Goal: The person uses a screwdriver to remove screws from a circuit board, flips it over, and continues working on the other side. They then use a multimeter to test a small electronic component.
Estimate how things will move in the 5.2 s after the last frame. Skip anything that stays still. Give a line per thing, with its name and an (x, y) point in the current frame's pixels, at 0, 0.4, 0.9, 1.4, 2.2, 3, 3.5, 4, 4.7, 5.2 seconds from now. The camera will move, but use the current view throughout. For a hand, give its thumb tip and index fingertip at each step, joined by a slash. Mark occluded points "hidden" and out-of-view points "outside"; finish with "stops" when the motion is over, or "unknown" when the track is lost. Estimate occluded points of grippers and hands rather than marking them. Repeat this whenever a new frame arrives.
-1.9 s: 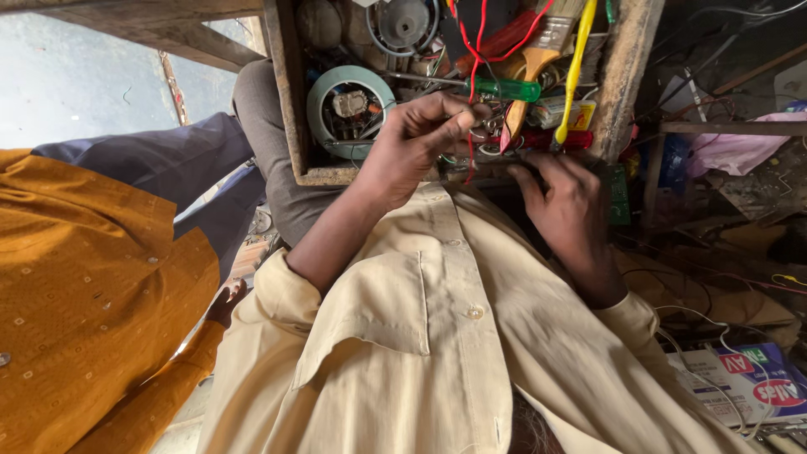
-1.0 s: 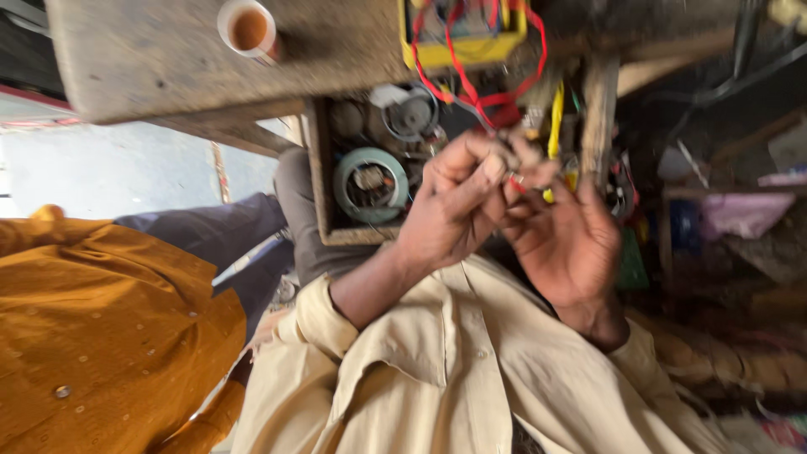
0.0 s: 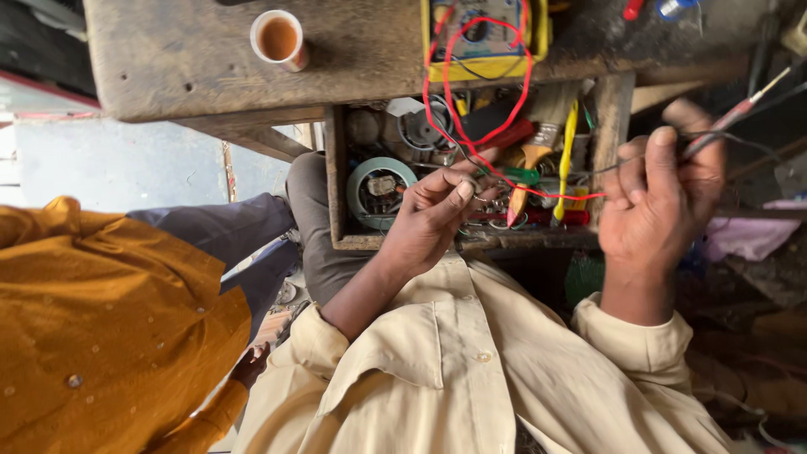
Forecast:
multimeter test probe with red and black leads: (721, 125) (513, 154) (492, 187) (483, 193) (502, 159) (503, 169) (505, 166) (496, 169) (499, 157) (502, 173)
small electronic component with wire legs: (479, 189) (443, 155) (448, 158) (435, 162) (459, 138) (457, 123) (458, 127) (460, 135) (457, 141) (464, 155)
left hand: (465, 188)/(473, 192) (431, 176)/(439, 164) (438, 165)/(448, 152) (437, 169)/(436, 164) (453, 135)/(452, 140) (458, 141)/(452, 104) (461, 146)/(447, 106) (455, 153)/(442, 118) (456, 157)/(442, 129) (465, 172)/(453, 150)
right hand: (666, 136)/(659, 130) (498, 151)/(502, 142) (475, 188)/(484, 191) (468, 198)/(479, 198) (470, 160)/(472, 147) (478, 159)/(480, 152) (486, 158)/(492, 132) (479, 159)/(477, 136) (494, 161)/(492, 135) (477, 160)/(480, 142)

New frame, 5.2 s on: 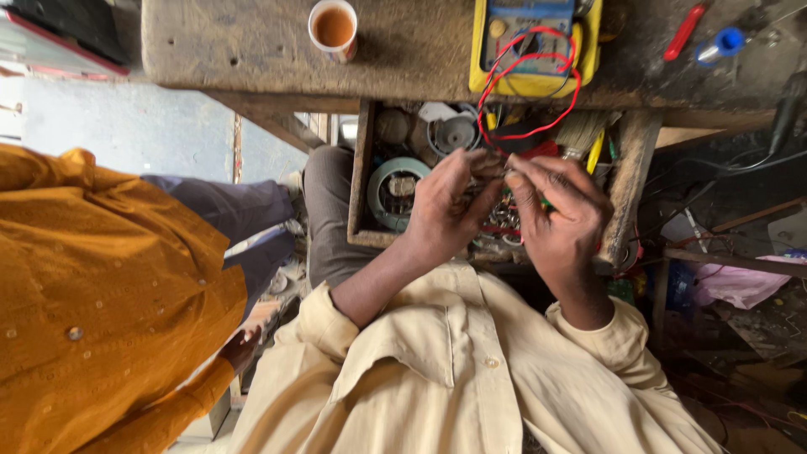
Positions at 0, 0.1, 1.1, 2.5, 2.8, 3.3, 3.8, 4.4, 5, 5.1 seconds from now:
multimeter test probe with red and black leads: (537, 190) (538, 198) (547, 202) (525, 199) (530, 174) (538, 203) (543, 209) stops
left hand: (499, 184)/(493, 161) (500, 187)/(496, 167) (501, 191)/(509, 177) (486, 166)/(487, 152) (492, 169)/(488, 157) (499, 188)/(499, 174) (504, 192)/(507, 177) stops
right hand: (514, 174)/(520, 157) (516, 174)/(523, 163) (515, 186)/(529, 175) (497, 181)/(501, 178) (520, 176)/(524, 154) (515, 181)/(523, 175) (519, 187)/(525, 181) (512, 190)/(522, 175) (511, 192)/(518, 187) (512, 190)/(519, 186)

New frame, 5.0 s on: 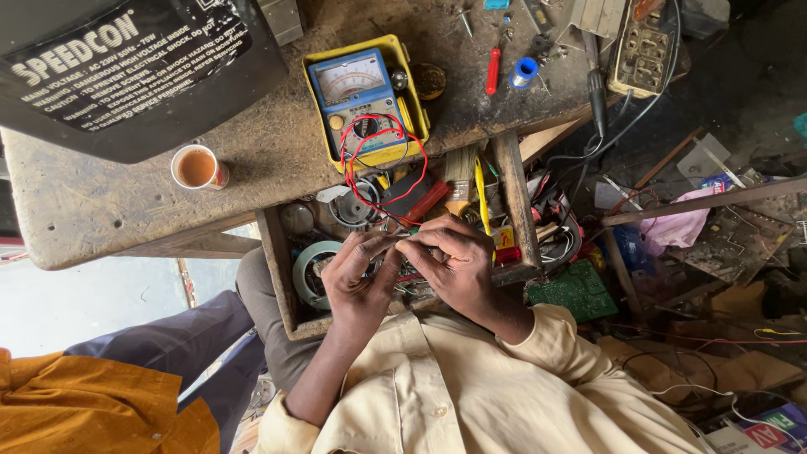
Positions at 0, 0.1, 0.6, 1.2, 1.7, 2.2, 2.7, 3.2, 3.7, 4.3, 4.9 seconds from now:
multimeter test probe with red and black leads: (432, 253) (433, 253) (434, 251) (425, 253) (425, 253) (462, 239) (465, 238) (475, 239) (455, 246) (453, 244) (462, 252)
small electronic component with wire legs: (396, 240) (396, 239) (399, 243) (390, 239) (391, 228) (324, 123) hidden hidden hidden hidden hidden
left hand: (396, 251)/(394, 237) (394, 250)/(393, 237) (396, 252)/(390, 242) (393, 250)/(385, 240) (393, 236)/(390, 225) (324, 135)/(323, 121) (341, 98)/(339, 93) (412, 118)/(399, 98) (546, 15)/(549, 9) (538, 32)/(535, 31) unknown
right hand: (404, 246)/(408, 240) (405, 244)/(410, 239) (412, 243)/(410, 232) (406, 251)/(407, 239) (410, 251)/(410, 241) (454, 237)/(456, 227) (456, 238)/(457, 231) (459, 234)/(462, 225) (444, 242)/(449, 235) stops

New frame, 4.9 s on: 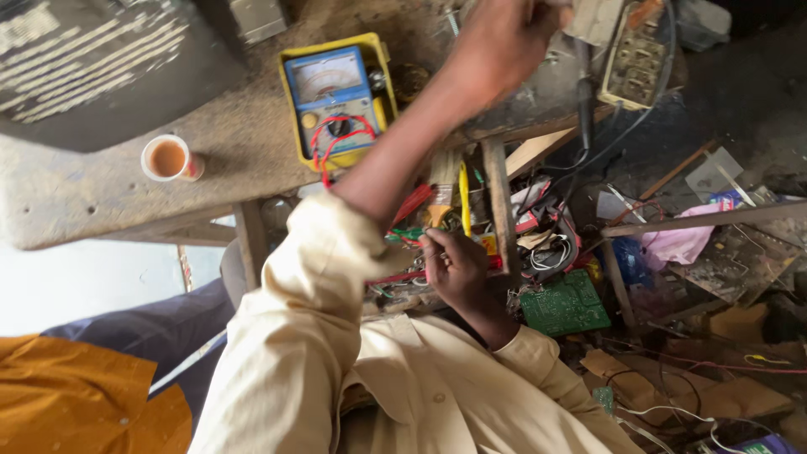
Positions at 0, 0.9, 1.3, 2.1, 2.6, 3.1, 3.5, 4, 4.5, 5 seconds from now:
multimeter test probe with red and black leads: (439, 251) (429, 247) (423, 249) (411, 253) (410, 251) (411, 250) (405, 250) stops
right hand: (425, 238)/(430, 231) (413, 235)/(415, 227) (406, 237)/(407, 228) (394, 233)/(391, 226) stops

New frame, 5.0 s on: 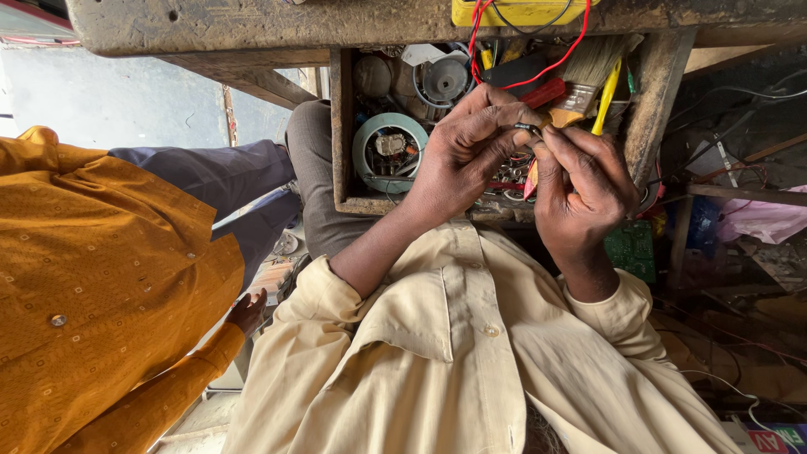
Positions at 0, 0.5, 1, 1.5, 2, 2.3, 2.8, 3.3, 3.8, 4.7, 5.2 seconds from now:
multimeter test probe with red and black leads: (559, 159) (560, 155) (558, 160) (560, 159) (566, 162) (564, 160) (561, 159) (562, 160) (560, 152) (575, 160) (572, 160)

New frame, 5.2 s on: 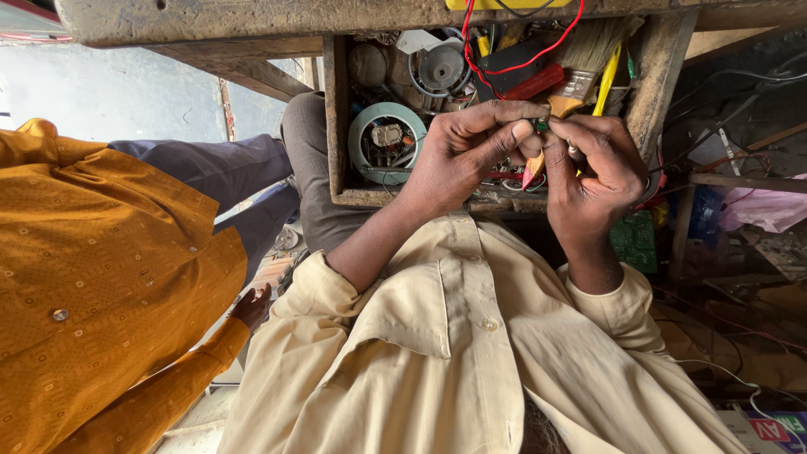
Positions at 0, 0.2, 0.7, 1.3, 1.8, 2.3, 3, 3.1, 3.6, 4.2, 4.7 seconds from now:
multimeter test probe with red and black leads: (572, 151) (570, 150) (565, 143) (554, 152) (554, 152) (559, 146) (573, 148) (570, 148) (563, 150) (559, 144) (545, 150)
small black transistor: (537, 124) (536, 124) (527, 119) (528, 122) (528, 122) (531, 122) (534, 127) (529, 125) (529, 125) (517, 118) (518, 120)
right hand: (551, 132)/(555, 119) (550, 132)/(554, 119) (563, 132)/(568, 103) (543, 137)/(542, 124) (540, 138)/(542, 124) (549, 136)/(556, 115) (555, 134)/(560, 125) (554, 134)/(559, 122) (547, 137)/(551, 124) (555, 135)/(556, 109) (532, 136)/(537, 120)

